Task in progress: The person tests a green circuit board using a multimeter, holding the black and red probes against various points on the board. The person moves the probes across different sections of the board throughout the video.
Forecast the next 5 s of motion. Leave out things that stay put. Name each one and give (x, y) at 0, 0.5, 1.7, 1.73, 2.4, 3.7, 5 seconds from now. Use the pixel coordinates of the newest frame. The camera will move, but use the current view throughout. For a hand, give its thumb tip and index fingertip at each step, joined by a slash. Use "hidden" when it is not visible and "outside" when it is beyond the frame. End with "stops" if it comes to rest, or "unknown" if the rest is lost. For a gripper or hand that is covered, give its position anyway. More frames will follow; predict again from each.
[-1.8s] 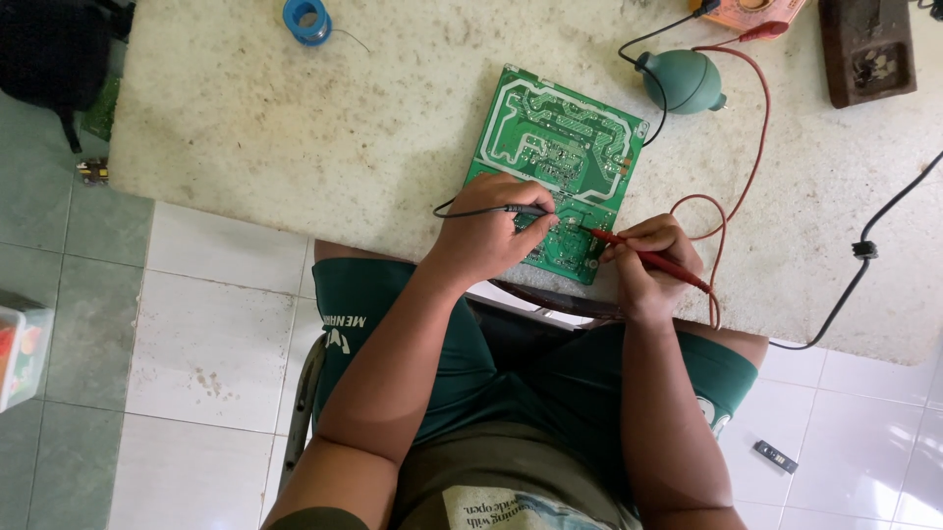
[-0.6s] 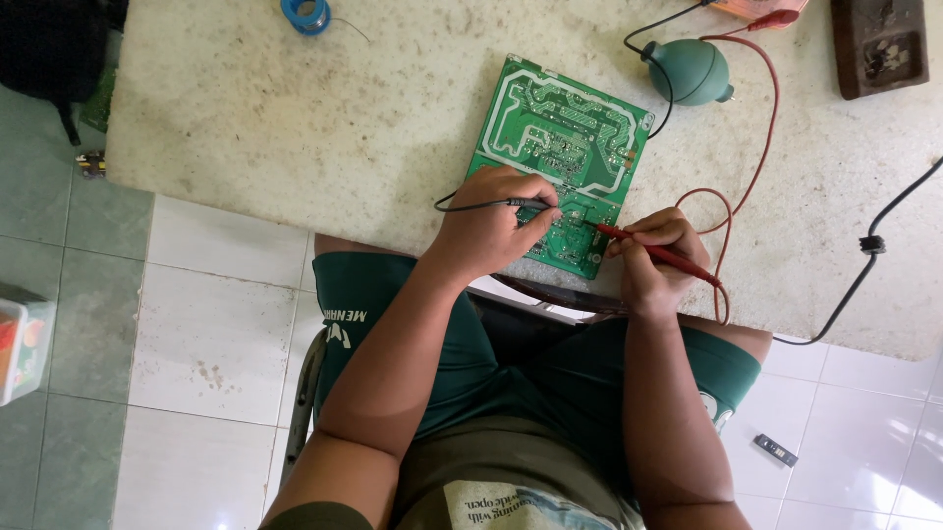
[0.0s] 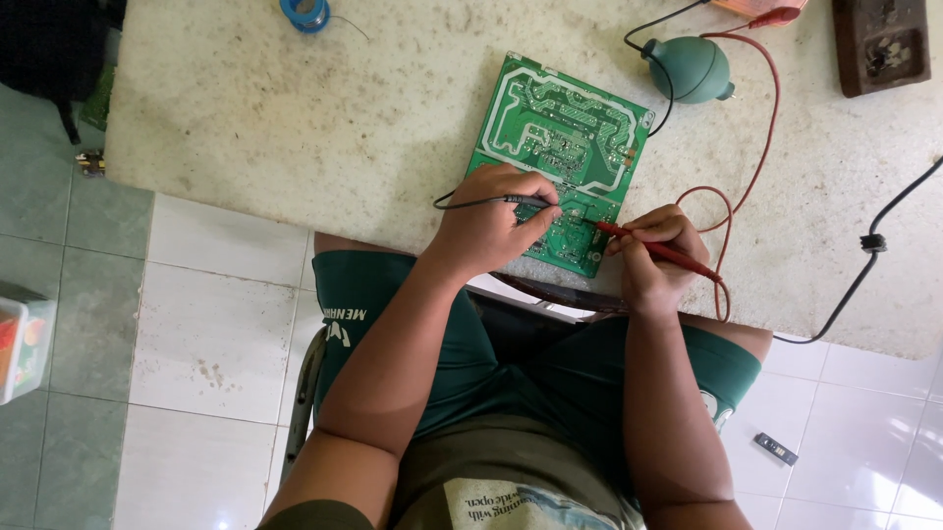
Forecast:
black multimeter probe: (528, 200) (531, 204) (531, 204) (532, 204) (532, 205) (541, 214) (541, 216)

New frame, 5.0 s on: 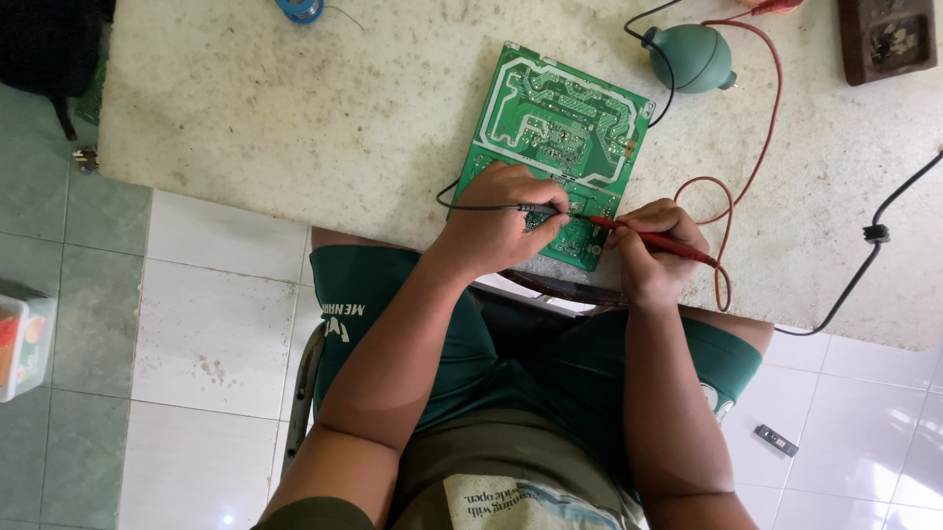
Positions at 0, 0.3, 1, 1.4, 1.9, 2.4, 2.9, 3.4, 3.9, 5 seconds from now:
red multimeter probe: (650, 238) (650, 238) (650, 239) (650, 239) (650, 239) (652, 240) (660, 240) (645, 287) (633, 295) (623, 292)
left hand: (560, 217)/(560, 216) (560, 219)/(560, 215) (561, 216)/(560, 215) (564, 216)/(560, 216) (560, 233)/(552, 232) stops
right hand: (618, 225)/(635, 232) (618, 226)/(634, 231) (617, 226)/(633, 231) (618, 226)/(632, 230) (618, 226)/(633, 233) (619, 226)/(634, 235) (626, 227)/(641, 235) (619, 267)/(627, 273) (606, 273)/(615, 285) (600, 267)/(607, 276)

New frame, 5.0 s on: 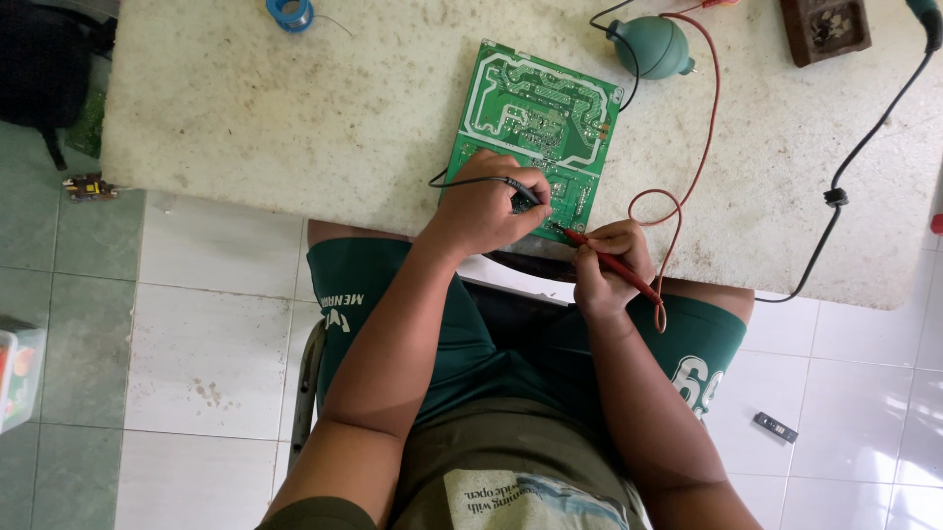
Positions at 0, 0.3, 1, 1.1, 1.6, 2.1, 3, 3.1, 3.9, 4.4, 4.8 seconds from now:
red multimeter probe: (609, 262) (609, 262) (608, 261) (609, 262) (611, 260) (670, 240) (656, 233) stops
right hand: (585, 241)/(592, 248) (586, 243)/(593, 248) (588, 243)/(593, 250) (587, 244)/(593, 249) (588, 241)/(594, 249) (644, 226)/(656, 232) (625, 220)/(640, 228) stops

